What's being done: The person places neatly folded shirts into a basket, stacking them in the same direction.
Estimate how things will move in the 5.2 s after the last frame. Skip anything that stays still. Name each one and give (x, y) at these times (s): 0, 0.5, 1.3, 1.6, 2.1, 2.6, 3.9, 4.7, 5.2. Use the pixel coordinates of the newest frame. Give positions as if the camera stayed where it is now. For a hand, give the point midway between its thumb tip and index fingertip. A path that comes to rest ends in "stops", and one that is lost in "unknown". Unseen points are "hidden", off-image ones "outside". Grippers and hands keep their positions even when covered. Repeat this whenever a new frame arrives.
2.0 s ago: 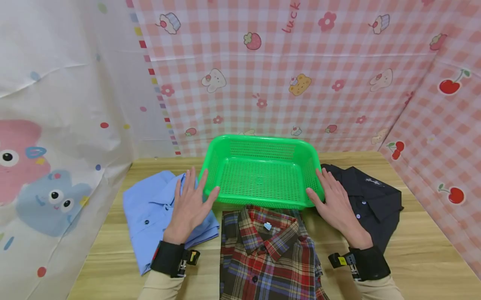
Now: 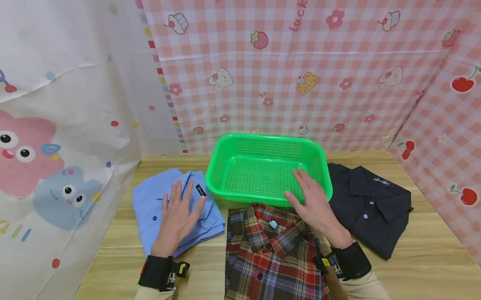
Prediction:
left hand: (198, 187) (195, 190) (188, 198) (185, 200) (181, 203) unknown

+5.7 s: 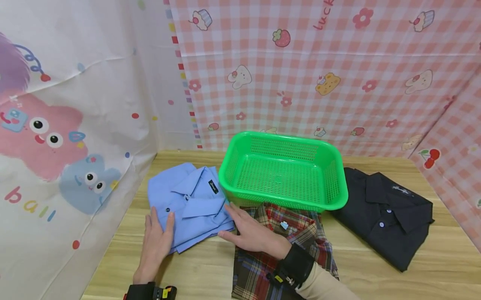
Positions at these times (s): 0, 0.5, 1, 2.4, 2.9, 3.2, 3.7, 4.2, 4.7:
left hand: (164, 207) (162, 208) (161, 208) (154, 209) (154, 208) (156, 208) (158, 210) (159, 209) (158, 206)
right hand: (222, 215) (223, 213) (224, 212) (227, 205) (224, 205) (224, 203) stops

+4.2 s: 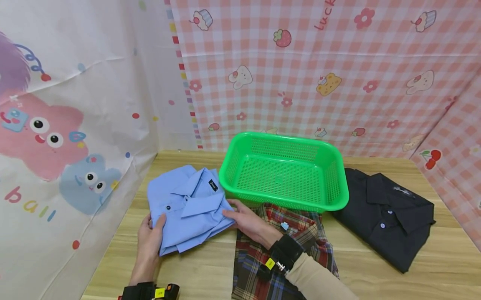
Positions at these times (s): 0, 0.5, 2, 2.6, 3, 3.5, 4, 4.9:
light blue folded shirt: (189, 207) (187, 206) (183, 201) (182, 200) (182, 199) (184, 196) (188, 194) (190, 190)
left hand: (159, 209) (158, 206) (152, 199) (150, 198) (150, 197) (153, 195) (157, 193) (158, 189)
right hand: (224, 204) (223, 202) (221, 195) (222, 193) (223, 194) (226, 192) (230, 191) (235, 189)

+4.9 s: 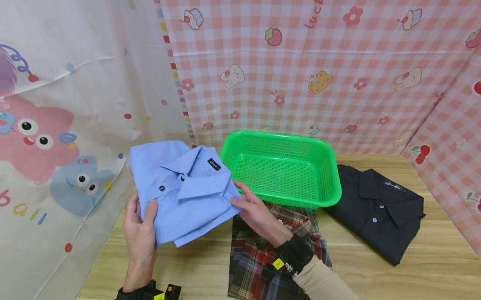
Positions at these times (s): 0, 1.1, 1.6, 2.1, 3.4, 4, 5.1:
light blue folded shirt: (184, 190) (188, 184) (193, 182) (200, 180) (220, 176) (226, 176) (237, 175)
left hand: (152, 190) (156, 185) (161, 183) (168, 181) (187, 176) (193, 175) (205, 172)
right hand: (229, 187) (235, 185) (239, 185) (245, 184) (260, 183) (265, 185) (276, 185)

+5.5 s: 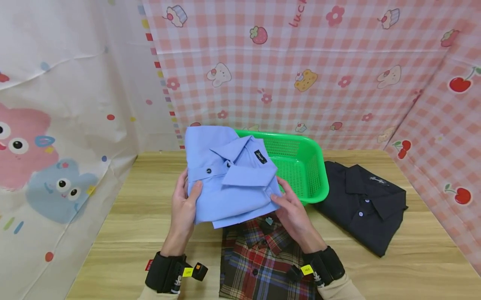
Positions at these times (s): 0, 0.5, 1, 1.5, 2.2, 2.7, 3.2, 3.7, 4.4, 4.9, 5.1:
light blue folded shirt: (230, 174) (235, 174) (243, 172) (246, 171) (253, 170) (256, 170) (259, 166) (260, 166) (264, 165) (265, 167) (264, 169)
left hand: (197, 171) (202, 171) (209, 168) (214, 167) (221, 167) (224, 170) (227, 165) (229, 164) (234, 162) stops
right hand: (268, 183) (272, 184) (277, 184) (281, 183) (286, 182) (287, 182) (288, 180) (290, 177) (292, 175) stops

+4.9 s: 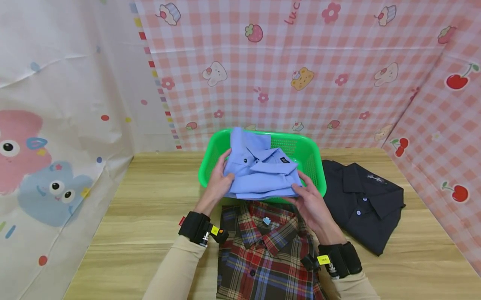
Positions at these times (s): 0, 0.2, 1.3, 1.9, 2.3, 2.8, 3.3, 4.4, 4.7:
left hand: (232, 161) (233, 161) (231, 165) (229, 170) (231, 172) (230, 175) (228, 174) (224, 183) (224, 187)
right hand: (292, 176) (293, 175) (292, 176) (294, 179) (293, 183) (290, 185) (288, 185) (295, 193) (296, 194)

